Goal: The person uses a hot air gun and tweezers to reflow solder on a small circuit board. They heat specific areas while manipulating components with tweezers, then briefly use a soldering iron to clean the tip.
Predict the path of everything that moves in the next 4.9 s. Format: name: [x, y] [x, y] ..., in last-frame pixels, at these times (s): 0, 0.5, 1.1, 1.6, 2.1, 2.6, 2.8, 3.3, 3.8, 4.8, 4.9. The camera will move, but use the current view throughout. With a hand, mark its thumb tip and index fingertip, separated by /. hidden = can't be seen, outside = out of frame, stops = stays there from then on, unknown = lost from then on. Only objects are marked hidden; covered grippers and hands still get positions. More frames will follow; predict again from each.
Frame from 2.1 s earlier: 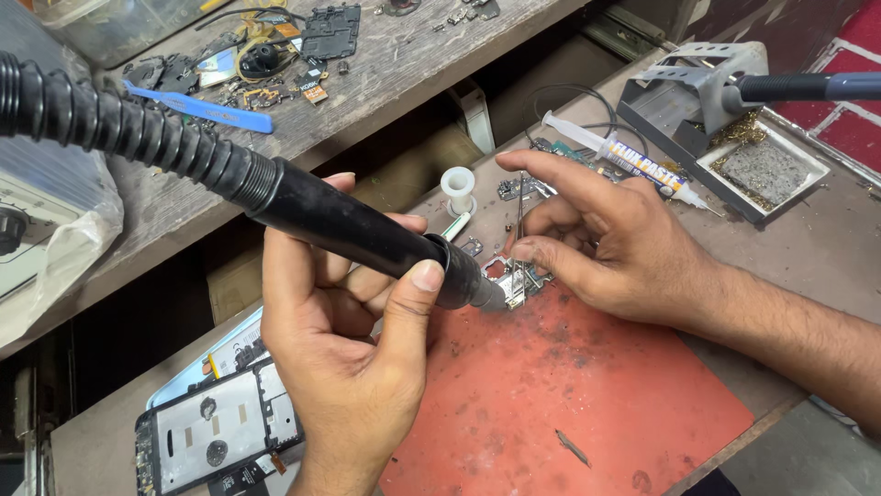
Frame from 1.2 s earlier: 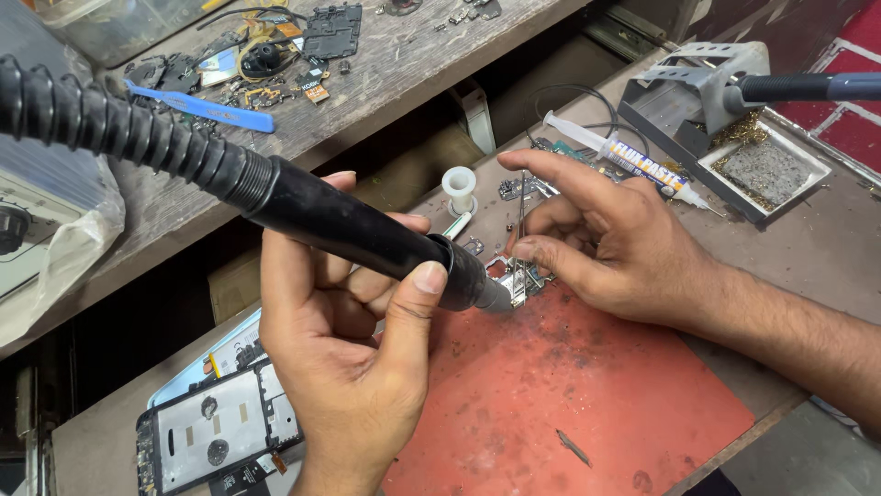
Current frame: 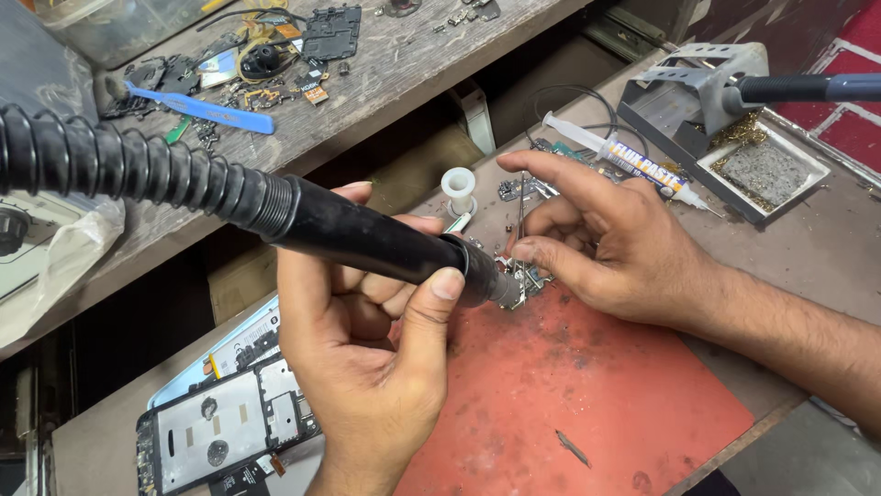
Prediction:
black hot air gun: [372, 241] [369, 241] [368, 242] [348, 237] [332, 233] [341, 235] [350, 236] [347, 234] [351, 234] [343, 233] [344, 234]
metal tweezers: [522, 218] [522, 217] [525, 217] [528, 215] [559, 213] [599, 241] [593, 204] [587, 224] [585, 269] [606, 213] [632, 211]
left hand: [447, 271]/[354, 192] [444, 275]/[351, 194] [443, 271]/[348, 190] [429, 265]/[329, 187] [417, 259]/[316, 183] [421, 264]/[322, 186] [428, 267]/[331, 186] [424, 266]/[329, 187] stops
right hand: [528, 249]/[508, 153] [528, 250]/[508, 154] [531, 245]/[514, 151] [535, 241]/[516, 150] [549, 245]/[552, 154] [574, 266]/[583, 250] [582, 231]/[582, 210] [577, 256]/[566, 215] [578, 295]/[593, 274] [608, 229]/[594, 207] [604, 239]/[598, 218]

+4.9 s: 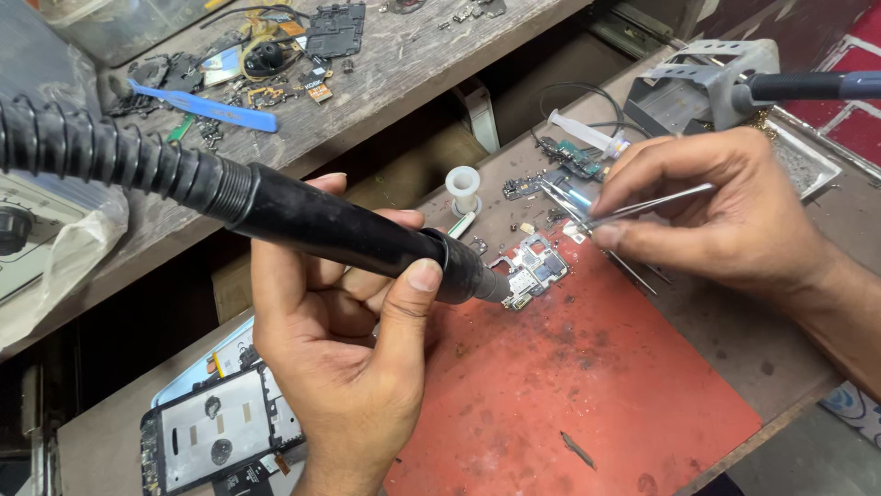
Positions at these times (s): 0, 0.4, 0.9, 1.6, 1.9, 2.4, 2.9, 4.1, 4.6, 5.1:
metal tweezers: [636, 209] [605, 277] [586, 303] [586, 294] [597, 279] [611, 196] [603, 196] [641, 185] [569, 282] [580, 263]
left hand: [423, 259]/[329, 178] [423, 259]/[325, 179] [422, 262]/[330, 181] [427, 264]/[337, 184] [416, 258]/[321, 184] [410, 260]/[312, 184] [414, 259]/[322, 188] [422, 264]/[328, 185] [408, 261]/[311, 193] [411, 260]/[313, 191]
right hand: [607, 238]/[602, 216] [585, 297]/[580, 276] [578, 315]/[571, 294] [581, 304]/[577, 286] [582, 293]/[581, 274] [599, 210]/[598, 193] [599, 209]/[602, 195] [624, 210]/[624, 205] [572, 300]/[564, 282] [573, 287]/[569, 271]

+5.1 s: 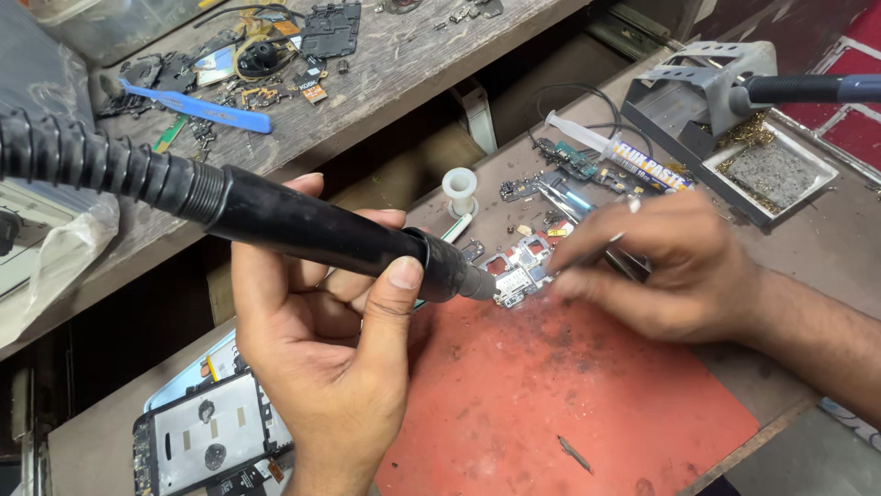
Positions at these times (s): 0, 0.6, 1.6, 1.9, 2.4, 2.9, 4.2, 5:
black hot air gun: [325, 230] [328, 230] [358, 241] [349, 236] [349, 235] [355, 236] [347, 232] [347, 233]
metal tweezers: [578, 263] [563, 226] [566, 247] [568, 251] [565, 251] [564, 256] [559, 264] [559, 265]
left hand: [409, 260]/[310, 191] [409, 262]/[312, 183] [435, 270]/[337, 189] [425, 265]/[329, 186] [426, 265]/[330, 187] [431, 266]/[337, 191] [424, 262]/[328, 184] [423, 266]/[328, 185]
right hand: [571, 287]/[567, 271] [581, 239]/[571, 211] [580, 255]/[570, 248] [583, 256]/[571, 253] [581, 258]/[565, 253] [576, 263]/[563, 255] [573, 274]/[560, 263] [571, 275]/[560, 266]

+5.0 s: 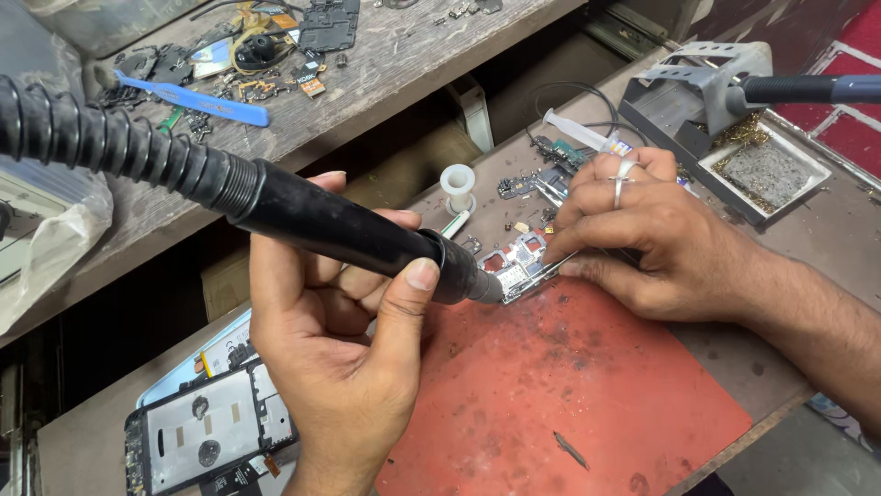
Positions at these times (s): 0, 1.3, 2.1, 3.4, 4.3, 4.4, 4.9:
black hot air gun: [346, 227] [285, 215] [339, 223] [350, 228] stops
metal tweezers: [557, 263] [518, 260] [571, 236] [559, 262] stops
left hand: [421, 262]/[327, 179] [368, 244]/[261, 177] [417, 254]/[322, 180] [428, 259]/[332, 179] stops
right hand: [570, 274]/[558, 265] [532, 271]/[517, 260] [586, 245]/[579, 231] [576, 270]/[562, 260] stops

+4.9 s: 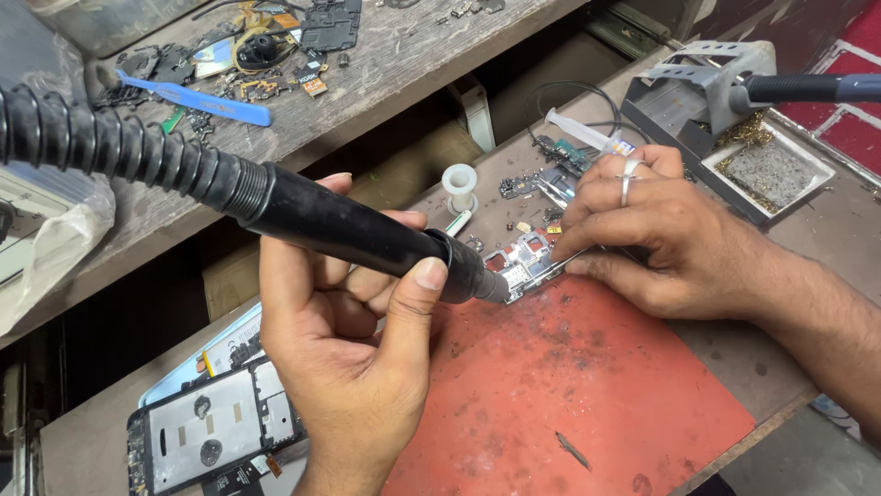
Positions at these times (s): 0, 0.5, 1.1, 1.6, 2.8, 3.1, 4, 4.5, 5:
black hot air gun: [354, 230] [355, 230] [340, 226] [289, 218] [295, 220] [330, 224] [328, 225] [335, 211] [350, 205]
metal tweezers: [562, 263] [562, 262] [561, 258] [538, 257] [578, 197] [580, 193] [581, 189] [579, 188] [586, 192]
left hand: [428, 261]/[334, 176] [431, 259]/[335, 174] [418, 260]/[320, 182] [377, 245]/[269, 179] [385, 243]/[280, 181] [416, 261]/[317, 187] [414, 250]/[312, 185] [423, 240]/[318, 169] [430, 229]/[321, 149]
right hand: [580, 270]/[567, 266] [579, 271]/[568, 265] [584, 264]/[568, 258] [555, 268]/[541, 260] [587, 211]/[585, 195] [595, 209]/[591, 191] [592, 203]/[585, 189] [594, 201]/[586, 186] [601, 207]/[592, 193]

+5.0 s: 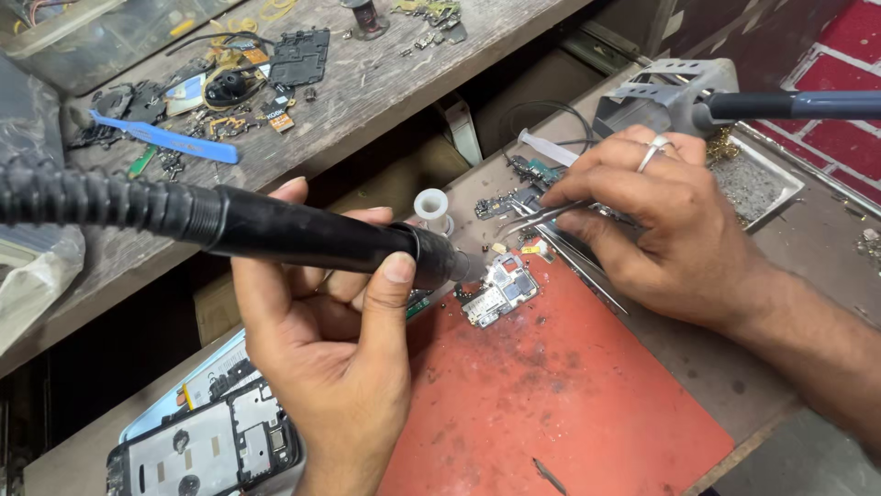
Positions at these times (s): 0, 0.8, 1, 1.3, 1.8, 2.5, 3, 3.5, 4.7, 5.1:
black hot air gun: [318, 238] [325, 246] [328, 243] [331, 244] [335, 244] [333, 243] [335, 245] [335, 247] [349, 252] [350, 252]
metal tweezers: [555, 212] [550, 243] [550, 240] [557, 231] [555, 254] [554, 259] stops
left hand: [399, 258]/[287, 185] [409, 266]/[299, 199] [412, 264]/[307, 201] [414, 266]/[306, 192] [418, 268]/[315, 197] [417, 266]/[310, 199] [417, 268]/[312, 191] [420, 270]/[314, 193] [429, 275]/[321, 198] [429, 277]/[322, 196]
right hand: [570, 225]/[561, 213] [570, 245]/[552, 238] [574, 233]/[560, 235] [575, 234]/[570, 219] [567, 258]/[563, 246] [563, 270]/[553, 254] [563, 274]/[552, 254] [564, 276]/[553, 253] [564, 274]/[554, 263] [566, 276]/[553, 264]

